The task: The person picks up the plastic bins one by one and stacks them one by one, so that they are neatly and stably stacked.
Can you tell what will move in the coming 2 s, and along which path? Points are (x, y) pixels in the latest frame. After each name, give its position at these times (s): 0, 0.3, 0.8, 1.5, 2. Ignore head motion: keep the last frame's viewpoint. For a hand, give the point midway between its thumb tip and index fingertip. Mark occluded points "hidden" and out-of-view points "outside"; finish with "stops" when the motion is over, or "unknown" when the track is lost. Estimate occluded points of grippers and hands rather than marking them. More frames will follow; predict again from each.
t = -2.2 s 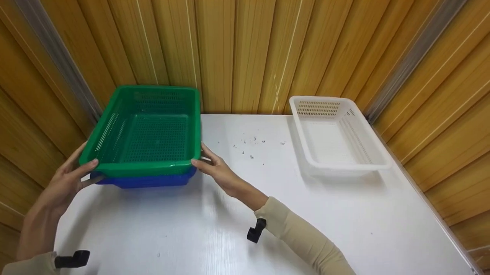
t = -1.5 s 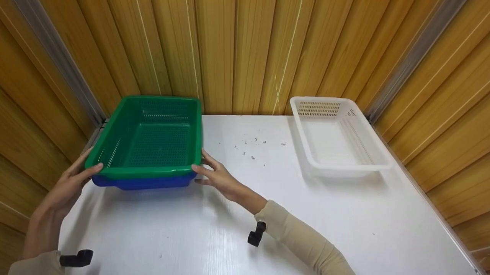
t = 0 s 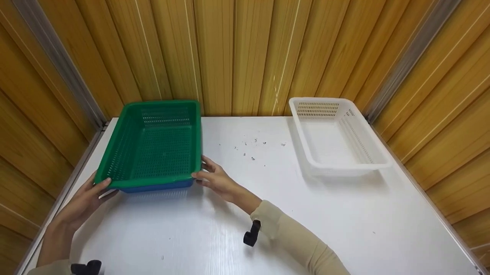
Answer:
green plastic basket: (155, 145) (155, 146) (159, 137) (186, 131) (202, 125)
blue plastic basket: (155, 188) (156, 188) (162, 182) (192, 178) (208, 173)
left hand: (114, 174) (113, 173) (116, 167) (144, 160) (161, 156)
right hand: (200, 166) (201, 165) (208, 157) (236, 149) (254, 146)

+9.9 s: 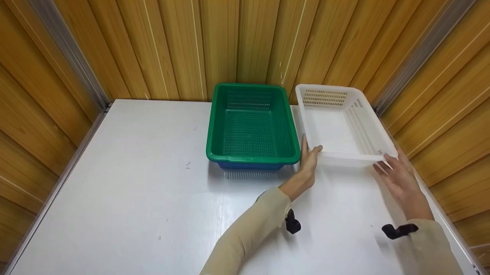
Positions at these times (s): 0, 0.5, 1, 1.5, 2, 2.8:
white plastic basket: (341, 125) (345, 126) (351, 113) (345, 102) (333, 97) (339, 96)
left hand: (317, 143) (318, 145) (321, 132) (310, 119) (292, 116) (292, 113)
right hand: (391, 153) (393, 157) (404, 149) (398, 136) (382, 133) (386, 132)

